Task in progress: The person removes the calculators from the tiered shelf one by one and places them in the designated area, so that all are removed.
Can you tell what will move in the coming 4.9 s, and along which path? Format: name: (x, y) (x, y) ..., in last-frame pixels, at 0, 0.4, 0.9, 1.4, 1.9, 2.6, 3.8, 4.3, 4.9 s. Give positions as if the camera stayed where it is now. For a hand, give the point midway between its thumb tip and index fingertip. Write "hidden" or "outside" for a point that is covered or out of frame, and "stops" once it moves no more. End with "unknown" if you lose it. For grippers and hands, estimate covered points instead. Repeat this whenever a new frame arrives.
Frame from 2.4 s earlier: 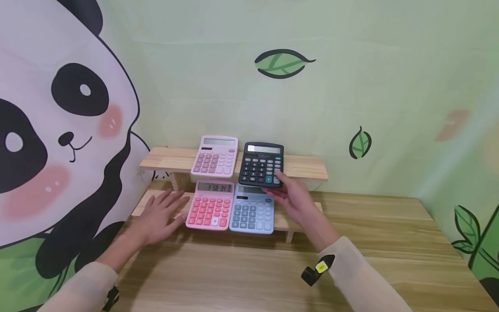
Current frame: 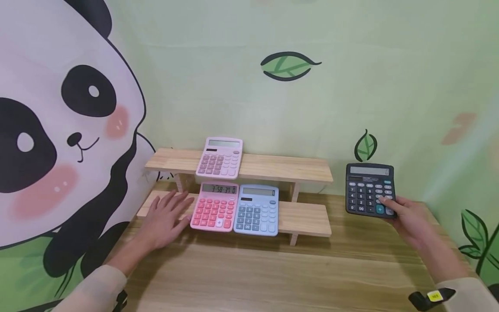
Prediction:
black calculator: (341, 200) (359, 208) (354, 214) stops

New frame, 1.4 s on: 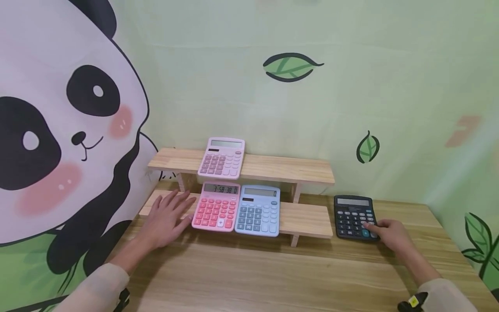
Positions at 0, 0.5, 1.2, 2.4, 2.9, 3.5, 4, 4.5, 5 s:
right hand: (358, 217) (359, 217) (357, 219) (358, 218) (362, 209) (309, 213) (281, 235) (267, 232) (265, 231)

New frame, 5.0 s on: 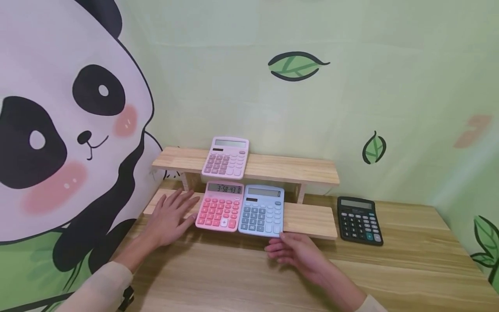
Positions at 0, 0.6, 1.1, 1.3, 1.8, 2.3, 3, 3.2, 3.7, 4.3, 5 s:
light blue calculator: (262, 211) (261, 211) (262, 211) (263, 214) (266, 218) (265, 220) (268, 227) (269, 228) (270, 229) (293, 226) (382, 204)
right hand: (269, 232) (272, 230) (272, 231) (274, 234) (275, 237) (271, 232) (269, 232) (268, 229) (271, 230) (296, 226) (373, 206)

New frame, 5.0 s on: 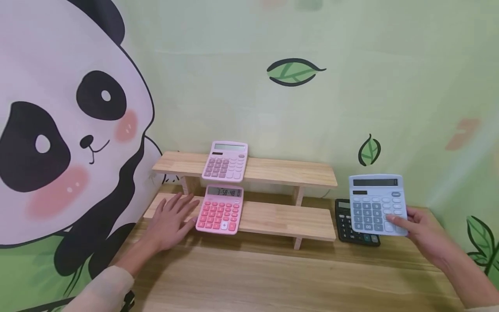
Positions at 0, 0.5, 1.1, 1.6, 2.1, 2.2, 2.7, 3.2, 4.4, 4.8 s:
light blue calculator: (378, 205) (406, 209) (407, 224) (405, 227) stops
right hand: (369, 207) (400, 210) (405, 221) unknown

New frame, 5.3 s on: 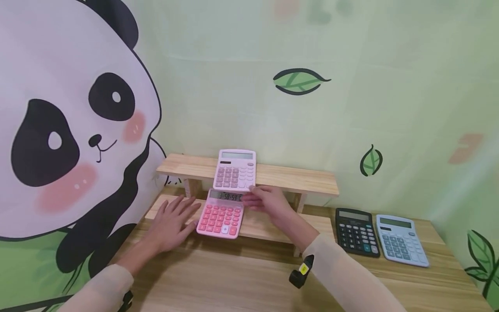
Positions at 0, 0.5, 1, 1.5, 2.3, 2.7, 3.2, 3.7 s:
pale pink calculator: (235, 171) (253, 178) (252, 178) (250, 178) (260, 183) (297, 192) (346, 208) (381, 235)
right hand: (245, 186) (263, 194) (263, 191) (256, 184) (265, 187) (301, 195) (345, 208) (378, 235)

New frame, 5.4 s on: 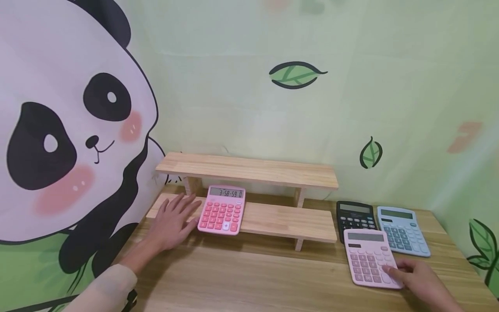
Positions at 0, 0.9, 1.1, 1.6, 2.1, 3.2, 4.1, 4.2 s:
pink calculator with bright pink keys: (222, 210) (222, 210) (222, 210) (222, 210) (222, 210) (228, 220) (233, 224) (233, 224)
right hand: (372, 259) (366, 242) (337, 234) (271, 223) (241, 222) (237, 236) (243, 235) (243, 233)

